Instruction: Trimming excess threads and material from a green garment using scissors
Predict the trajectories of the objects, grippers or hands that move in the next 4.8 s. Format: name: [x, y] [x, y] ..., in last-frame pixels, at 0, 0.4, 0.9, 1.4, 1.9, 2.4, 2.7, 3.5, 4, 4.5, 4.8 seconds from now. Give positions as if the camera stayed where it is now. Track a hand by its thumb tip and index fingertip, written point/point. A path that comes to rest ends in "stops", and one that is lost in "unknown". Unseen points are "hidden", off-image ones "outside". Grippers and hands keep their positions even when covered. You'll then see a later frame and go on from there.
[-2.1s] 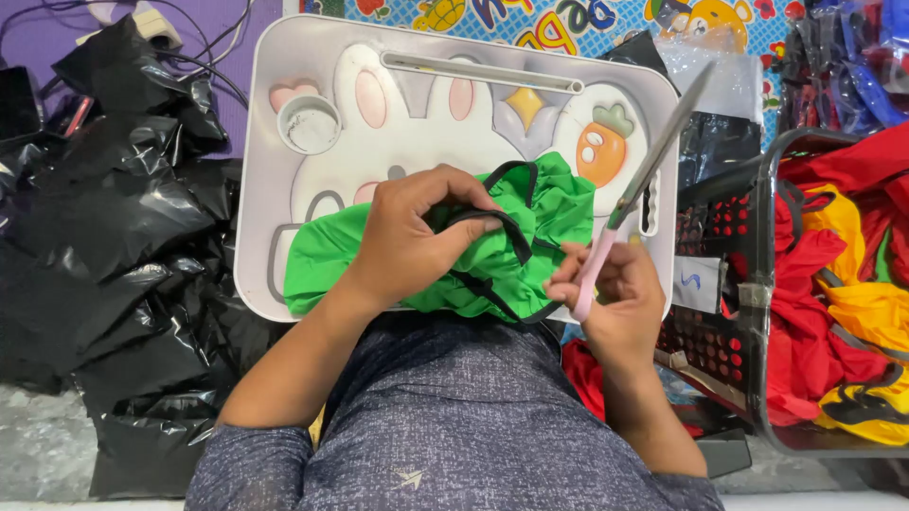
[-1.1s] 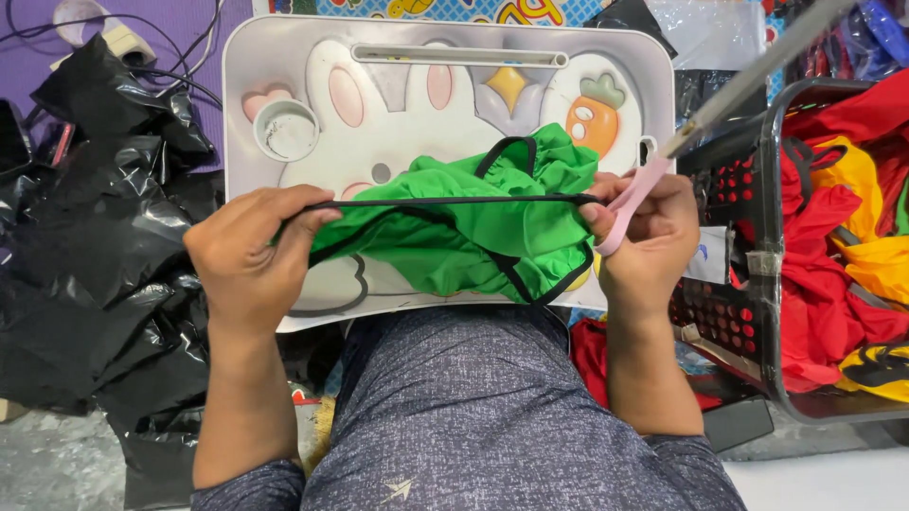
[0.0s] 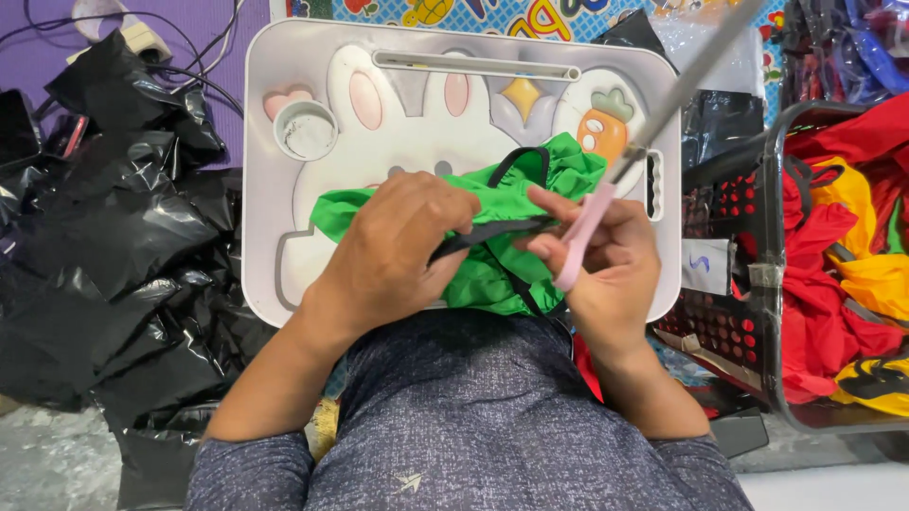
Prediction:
green garment with black trim: [490, 220] [476, 219] [501, 206] [489, 192] [508, 189] [475, 173] [496, 124] [473, 144] [487, 168] [477, 189] [473, 181]
pink-handled scissors: [632, 153] [716, 167] [781, 200] [706, 157] [651, 151] [620, 195] [617, 199] [617, 188] stops
left hand: [477, 227]/[470, 223] [386, 196]/[371, 234] [353, 192]/[343, 188] [395, 150]/[379, 134] [503, 195]/[514, 192] [369, 107]/[355, 105] [488, 99]/[487, 97] [517, 162]/[522, 173] [376, 138]/[366, 158] [390, 198]/[391, 183] [396, 211]/[376, 169]
right hand: [533, 245]/[577, 220] [576, 195]/[627, 201] [658, 182]/[712, 203] [607, 194]/[643, 194] [543, 202]/[588, 197] [620, 249]/[636, 239] [621, 261]/[638, 258] [547, 224]/[584, 200] [650, 200]/[649, 200] [636, 193]/[631, 186] [630, 198]/[629, 192]

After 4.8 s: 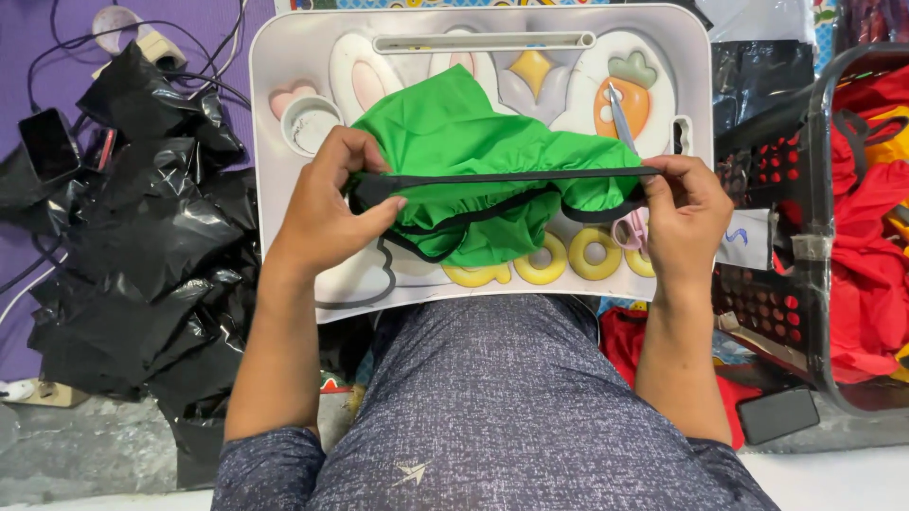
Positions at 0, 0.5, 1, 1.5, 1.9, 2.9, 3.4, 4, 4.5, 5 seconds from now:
green garment with black trim: [476, 163] [472, 164] [474, 165] [476, 164] [477, 164] [474, 162] [474, 158] [479, 173] [481, 185] [477, 184]
pink-handled scissors: [629, 177] [629, 177] [629, 177] [629, 177] [629, 177] [629, 177] [629, 177] [629, 177] [628, 173] [652, 170]
left hand: [398, 200]/[374, 159] [448, 204]/[452, 197] [439, 196]/[463, 214] [460, 202]/[464, 198] [472, 213]/[468, 196] [474, 215]/[466, 211] [474, 216]/[466, 214] [466, 212]/[457, 205] [452, 210]/[447, 202] [462, 216]/[459, 208]
right hand: [649, 169]/[646, 162] [551, 215]/[572, 180] [504, 203]/[500, 200] [504, 198]/[496, 196] [506, 199]/[504, 194] [468, 218]/[473, 207] [474, 216]/[476, 206] [570, 187]/[561, 183] [635, 241]/[654, 227] [662, 241]/[662, 223]

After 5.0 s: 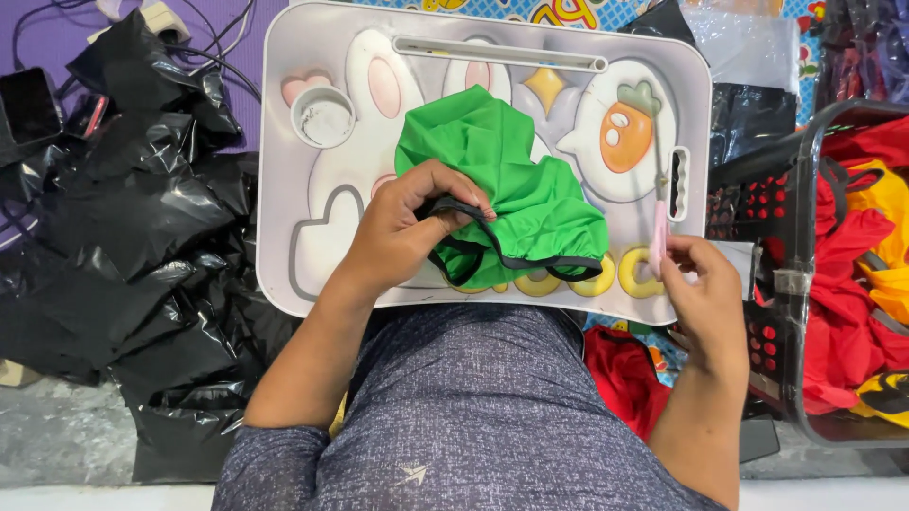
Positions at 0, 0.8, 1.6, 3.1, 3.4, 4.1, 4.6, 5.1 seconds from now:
green garment with black trim: [497, 187] [491, 186] [488, 185] [477, 190] [483, 187] stops
pink-handled scissors: [660, 192] [556, 275] [550, 265] [562, 266] [561, 272] [552, 286] [544, 279] [544, 273]
left hand: [478, 218]/[477, 209] [485, 219]/[490, 208] [480, 234]/[482, 222] [473, 230]/[473, 213] [470, 226]/[462, 207] [465, 230]/[444, 216] [474, 235]/[455, 216] [474, 239]/[453, 218]
right hand: [657, 262]/[658, 245] [561, 336]/[585, 297] [581, 315]/[580, 290] [562, 333]/[576, 295] [553, 341]/[584, 293] [574, 340]/[588, 305] [576, 329]/[583, 296] [587, 318]/[591, 301]

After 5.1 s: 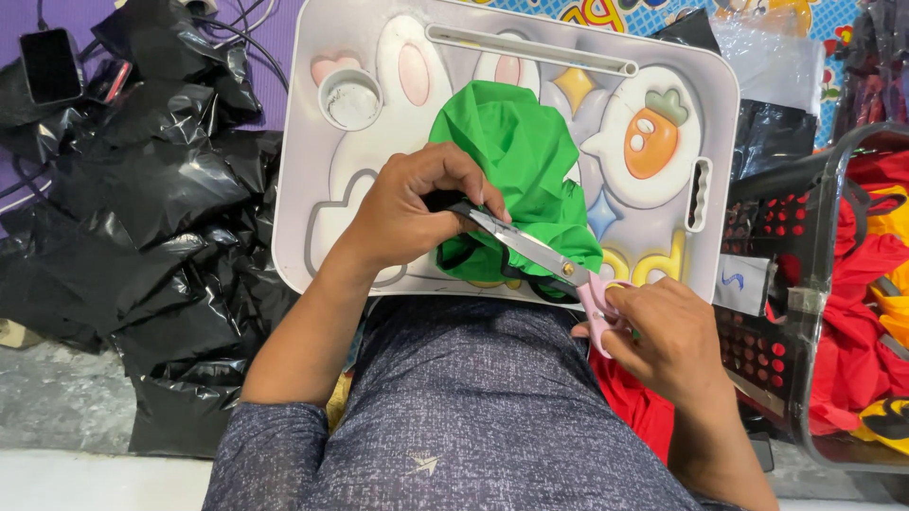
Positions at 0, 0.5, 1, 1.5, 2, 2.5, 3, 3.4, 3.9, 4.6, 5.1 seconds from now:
pink-handled scissors: [568, 270] [574, 278] [571, 273] [592, 265] [578, 275] [576, 275] [572, 278] [584, 286] [574, 274] [582, 280] [565, 270]
left hand: [500, 231]/[483, 208] [499, 224]/[473, 197] [483, 220]/[470, 202] [493, 224]/[471, 199] [498, 229]/[472, 213] [471, 223]/[459, 216] [494, 230]/[467, 222] [491, 230]/[463, 215] [494, 237]/[474, 209] [493, 235]/[475, 210] [493, 231]/[482, 217]
right hand: [601, 320]/[608, 303] [581, 336]/[605, 300] [601, 330]/[608, 305] [610, 318]/[615, 298] [601, 329]/[610, 297] [603, 323]/[617, 314] [605, 324]/[607, 308] [604, 336]/[609, 308] [601, 299]/[612, 291] [578, 319]/[607, 298] [586, 313]/[595, 304]

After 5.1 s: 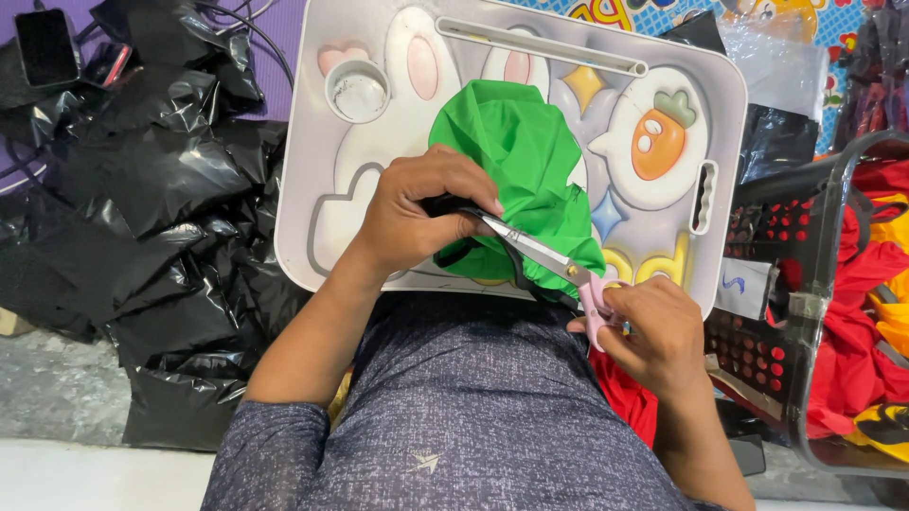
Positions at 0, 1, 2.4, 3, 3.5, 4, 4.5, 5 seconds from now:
green garment with black trim: [517, 182] [499, 201] [502, 205] [500, 204] [498, 203] [499, 203] [498, 191] [492, 188]
pink-handled scissors: [571, 270] [607, 253] [594, 259] [592, 257] [584, 263] [609, 255] [595, 274] [599, 273]
left hand: [505, 229]/[495, 214] [483, 199]/[485, 206] [483, 190]/[489, 191] [483, 194]/[484, 194] [482, 194]/[484, 193] [484, 202]/[460, 183] [487, 209]/[460, 207] [464, 218]/[441, 223]
right hand: [591, 313]/[601, 305] [621, 294]/[654, 276] [624, 319]/[635, 312] [601, 308]/[630, 312] [587, 323]/[613, 314] [593, 325]/[626, 310] [613, 338]/[639, 317] [641, 326]/[651, 309]

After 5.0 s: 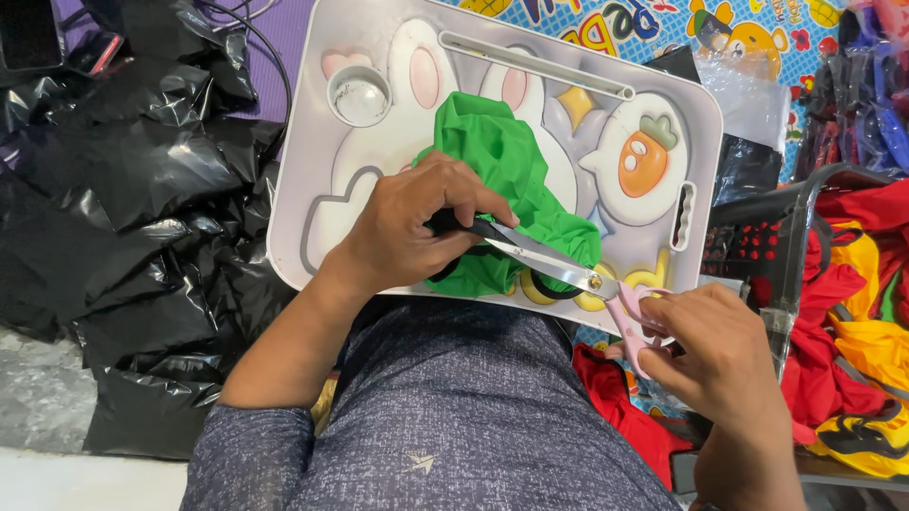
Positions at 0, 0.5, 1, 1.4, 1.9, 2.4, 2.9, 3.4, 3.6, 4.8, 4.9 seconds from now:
pink-handled scissors: [595, 281] [594, 281] [618, 270] [577, 270] [550, 276] [557, 263] [560, 261] [588, 259] [567, 264] [565, 268] [597, 261]
left hand: [474, 220]/[456, 223] [462, 225]/[455, 220] [455, 225]/[483, 201] [474, 181]/[466, 181] [491, 190]/[459, 183] [501, 198]/[479, 174] [489, 195]/[470, 180] [486, 197]/[472, 182] [488, 205]/[476, 187] [495, 221]/[476, 194] [502, 227]/[474, 191]
right hand: [634, 332]/[644, 317] [627, 318]/[644, 314] [608, 339]/[649, 306] [573, 335]/[597, 307] [550, 338]/[575, 309] [553, 324]/[585, 302] [571, 318]/[594, 312] [577, 326]/[612, 304] [568, 331]/[600, 309] [567, 342]/[598, 316] [585, 327]/[612, 314]

